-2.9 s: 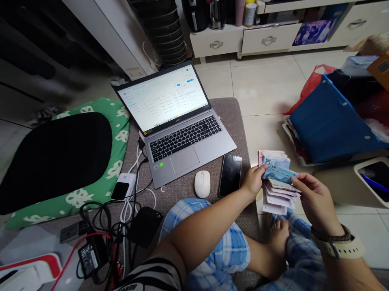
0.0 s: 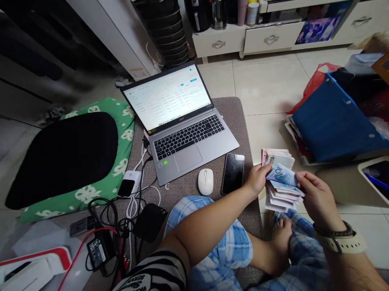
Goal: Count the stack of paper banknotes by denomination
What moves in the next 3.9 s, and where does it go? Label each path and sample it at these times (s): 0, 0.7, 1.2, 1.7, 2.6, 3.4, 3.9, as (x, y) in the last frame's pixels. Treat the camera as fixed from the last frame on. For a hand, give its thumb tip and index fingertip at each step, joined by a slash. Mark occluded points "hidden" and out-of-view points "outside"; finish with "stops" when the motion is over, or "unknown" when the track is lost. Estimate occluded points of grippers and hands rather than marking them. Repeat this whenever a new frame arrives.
stack of paper banknotes: (281, 179) (281, 180) (281, 180) (283, 179) (281, 180) (285, 188) (285, 188)
left hand: (274, 164)/(275, 168) (274, 164)/(276, 167) (275, 164)/(276, 166) (281, 169)/(280, 166) (272, 163)/(276, 165) (279, 170)/(281, 174) (278, 169)/(281, 173)
right hand: (296, 175)/(295, 180) (298, 175)/(296, 179) (296, 176)/(296, 179) (293, 176)/(296, 177) (297, 175)/(295, 178) (300, 193)/(297, 195) (299, 186)/(297, 187)

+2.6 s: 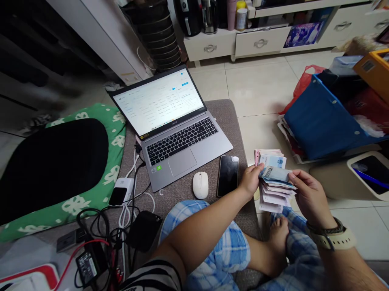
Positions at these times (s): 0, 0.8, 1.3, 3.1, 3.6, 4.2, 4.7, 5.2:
stack of paper banknotes: (274, 180) (278, 188) (278, 188) (268, 201) stops
left hand: (265, 163)/(269, 165) (271, 171)/(274, 174) (270, 169)/(274, 173) (271, 196)/(267, 186) (265, 190)/(265, 188) (266, 192)/(266, 190) (266, 192)/(263, 190) (269, 197)/(266, 190)
right hand: (289, 175)/(287, 177) (292, 192)/(290, 195) (291, 186)/(289, 187) unknown

